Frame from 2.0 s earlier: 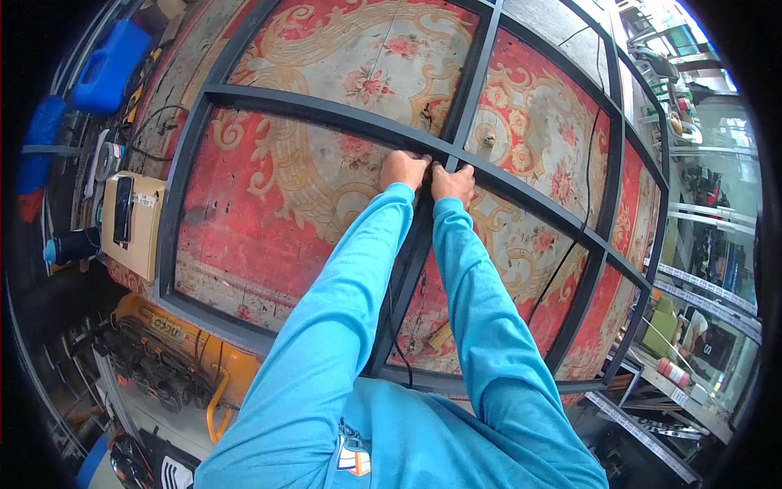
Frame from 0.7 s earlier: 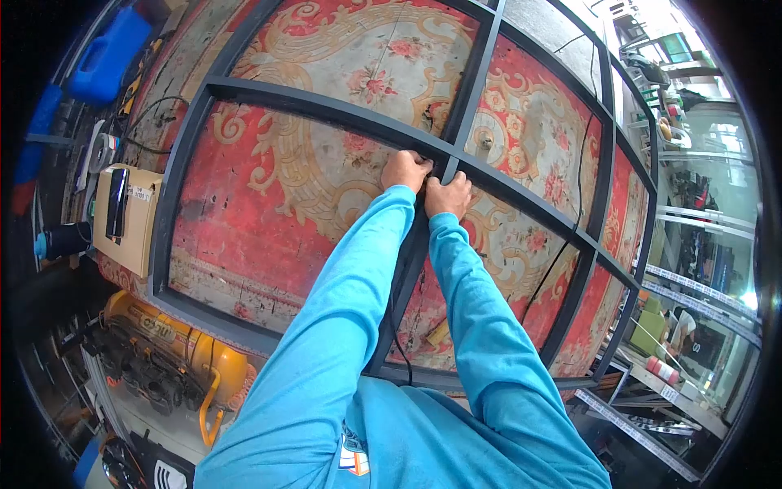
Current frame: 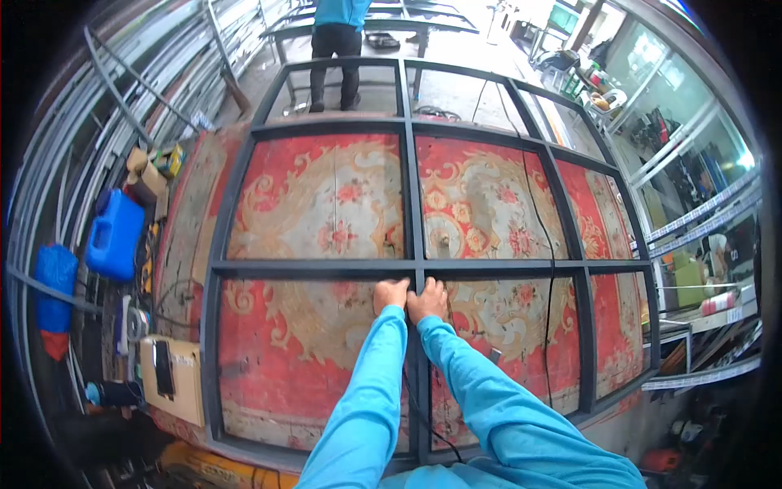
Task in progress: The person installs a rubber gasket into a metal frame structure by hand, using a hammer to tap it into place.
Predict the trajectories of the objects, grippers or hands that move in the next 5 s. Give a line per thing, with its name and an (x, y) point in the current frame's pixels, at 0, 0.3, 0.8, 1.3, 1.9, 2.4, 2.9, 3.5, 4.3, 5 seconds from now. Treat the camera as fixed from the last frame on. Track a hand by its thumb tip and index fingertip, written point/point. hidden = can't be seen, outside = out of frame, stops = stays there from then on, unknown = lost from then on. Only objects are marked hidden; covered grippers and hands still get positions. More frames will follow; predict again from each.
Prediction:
left hand: (408, 280)/(400, 284) (409, 279)/(401, 281) (409, 281)/(401, 282) (400, 317)/(397, 313) (407, 364)/(397, 349) (410, 393)/(419, 390) (412, 412)/(414, 405) (408, 400)/(407, 397) (410, 381)/(406, 376) (404, 380)/(402, 377)
right hand: (412, 292)/(428, 282) (411, 292)/(428, 283) (410, 289)/(426, 281) (412, 291)/(429, 279) (410, 289)/(426, 280) (400, 295)/(396, 289) (410, 288)/(398, 288) (409, 298)/(400, 289) (410, 309)/(403, 299) (412, 314)/(405, 305)

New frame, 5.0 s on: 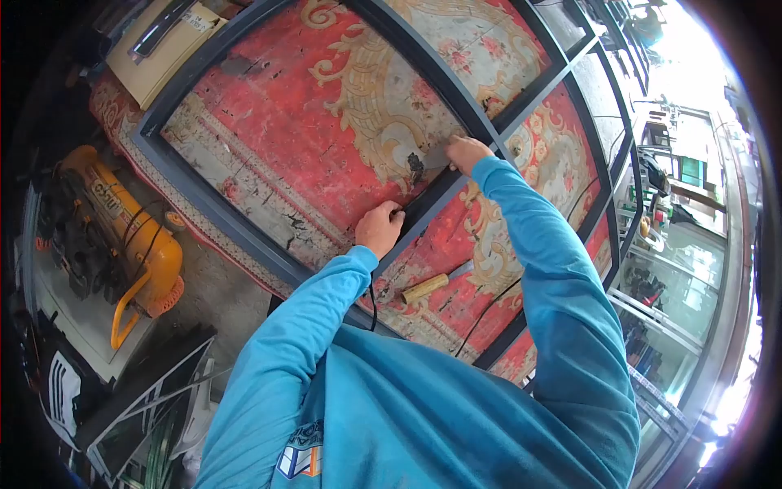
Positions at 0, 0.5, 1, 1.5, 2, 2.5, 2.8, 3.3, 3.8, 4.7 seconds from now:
black rubber gasket strip: (398, 214) (395, 214) (374, 286) (378, 244) (385, 231) (386, 226) (387, 230) (391, 214) (402, 214) (411, 229)
left hand: (402, 212)/(398, 208) (402, 214)/(397, 210) (418, 201)/(413, 194) (443, 173)/(437, 165) (440, 179)/(434, 170) (443, 174)/(433, 172) (446, 170)/(439, 164) (442, 168)/(438, 163) (467, 147)/(464, 141) (468, 169)/(460, 158)
right hand: (453, 168)/(454, 156) (445, 173)/(449, 158) (460, 160)/(460, 156) (469, 205)/(481, 200) stops

